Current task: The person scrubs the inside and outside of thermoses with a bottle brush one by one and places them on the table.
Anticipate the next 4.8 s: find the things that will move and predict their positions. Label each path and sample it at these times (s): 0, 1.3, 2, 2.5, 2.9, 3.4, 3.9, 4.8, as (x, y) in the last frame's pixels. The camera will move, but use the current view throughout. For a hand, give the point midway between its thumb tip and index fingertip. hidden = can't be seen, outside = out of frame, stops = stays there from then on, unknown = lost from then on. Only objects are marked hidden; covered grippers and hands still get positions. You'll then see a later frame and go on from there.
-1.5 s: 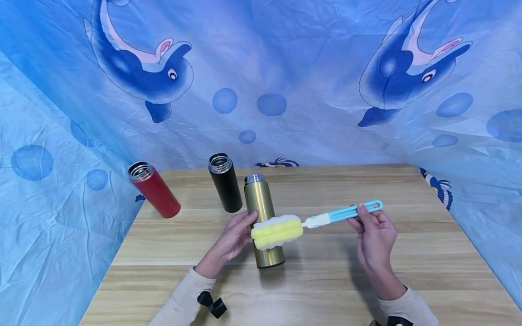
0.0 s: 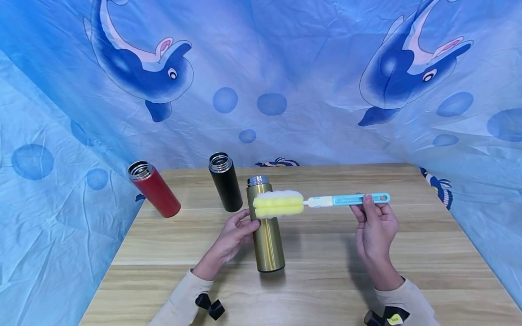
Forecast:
gold thermos: (265, 223) (264, 220) (262, 213) (263, 212) (263, 211) (256, 214) (229, 211) (188, 190)
sponge bottle brush with blue handle: (321, 201) (323, 216) (324, 238) (326, 246) (330, 246) (338, 241) (347, 229) (354, 219)
left hand: (255, 219) (256, 217) (253, 210) (252, 208) (252, 208) (245, 211) (218, 211) (177, 191)
right hand: (365, 197) (367, 207) (365, 217) (368, 227) (373, 228) (380, 225) (392, 217) (400, 212)

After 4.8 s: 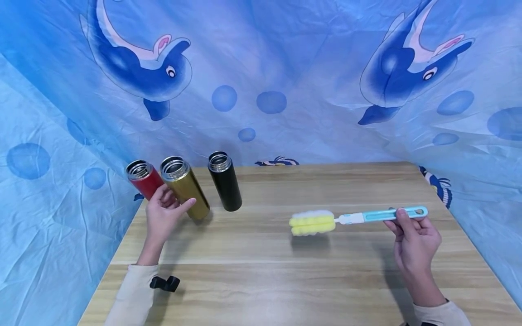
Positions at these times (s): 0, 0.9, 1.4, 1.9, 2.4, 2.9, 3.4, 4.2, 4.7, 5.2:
black thermos: (225, 182) (225, 182) (225, 182) (225, 182) (225, 182) (225, 182) (225, 182) (229, 187) (231, 196) (234, 202)
sponge bottle brush with blue handle: (354, 218) (358, 220) (358, 220) (352, 221) (353, 222) (354, 221) (353, 223) (354, 219) (356, 214) (363, 208)
left hand: (176, 190) (179, 187) (180, 190) (177, 200) (202, 197) (219, 186) (221, 181) (224, 187) (228, 196) (232, 206)
right hand: (400, 212) (405, 214) (404, 214) (397, 213) (399, 214) (403, 215) (400, 216) (402, 214) (406, 209) (416, 203)

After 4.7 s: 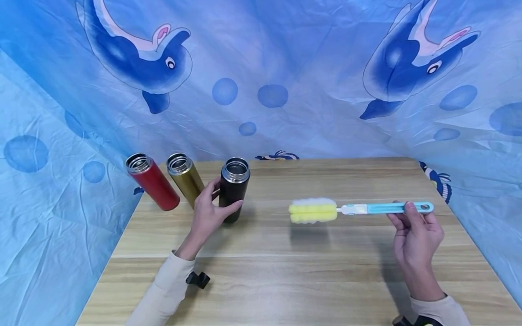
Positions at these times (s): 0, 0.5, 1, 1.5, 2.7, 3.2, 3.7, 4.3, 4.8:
black thermos: (232, 191) (236, 198) (244, 206) (251, 211) (249, 212) (250, 215) (252, 217) (254, 221) (254, 222)
sponge bottle brush with blue handle: (357, 209) (364, 204) (366, 195) (358, 193) (343, 189) (345, 192) (346, 193) (334, 199) (325, 200)
left hand: (228, 191) (233, 201) (240, 210) (244, 215) (244, 217) (245, 220) (247, 222) (246, 226) (246, 227)
right hand: (408, 204) (418, 198) (421, 188) (413, 181) (397, 177) (396, 178) (396, 179) (384, 183) (371, 184)

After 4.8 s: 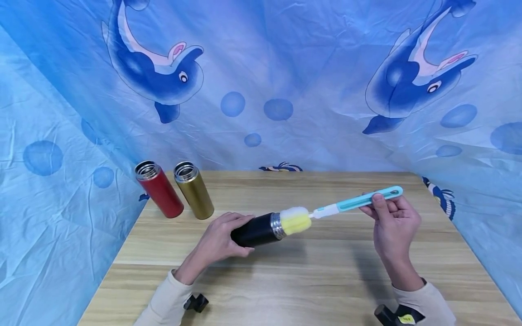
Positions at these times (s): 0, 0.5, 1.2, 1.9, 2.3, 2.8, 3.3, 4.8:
black thermos: (257, 231) (262, 229) (270, 231) (264, 229) (265, 229) (264, 229) (266, 228) (258, 226)
sponge bottle brush with blue handle: (328, 210) (322, 213) (297, 222) (298, 219) (297, 219) (294, 219) stops
left hand: (249, 236) (254, 234) (261, 236) (255, 235) (254, 234) (254, 235) (256, 234) (250, 233)
right hand: (374, 195) (366, 199) (334, 207) (338, 206) (335, 206) (331, 208) stops

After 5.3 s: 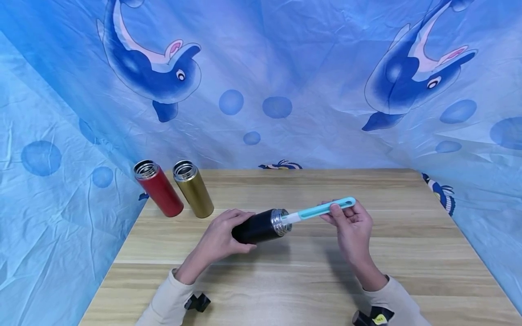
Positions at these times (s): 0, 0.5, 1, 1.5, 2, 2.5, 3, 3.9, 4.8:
black thermos: (259, 226) (260, 227) (260, 226) (259, 227) (256, 226) (256, 226) (253, 225) (248, 226) (245, 224)
sponge bottle brush with blue handle: (291, 218) (298, 216) (291, 218) (297, 217) (297, 215) (302, 213) (309, 210) (320, 209) (325, 207)
left hand: (251, 233) (252, 233) (252, 233) (251, 233) (247, 233) (246, 233) (245, 233) (240, 232) (237, 232)
right hand: (329, 206) (337, 204) (329, 206) (335, 204) (338, 202) (344, 199) (354, 196) (368, 196) (376, 195)

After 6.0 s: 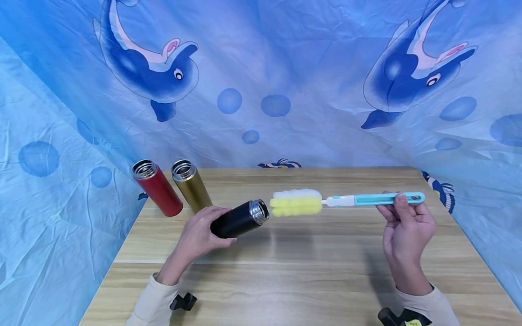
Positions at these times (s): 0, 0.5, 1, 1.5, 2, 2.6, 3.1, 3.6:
black thermos: (237, 221) (245, 223) stops
sponge bottle brush with blue handle: (344, 201) (331, 213) (328, 208) (326, 199) (327, 199) (330, 198) (331, 200) (334, 203)
left hand: (228, 227) (234, 229) (236, 232) stops
right hand: (397, 194) (379, 196) (377, 195) (376, 195) (376, 195) (378, 196) stops

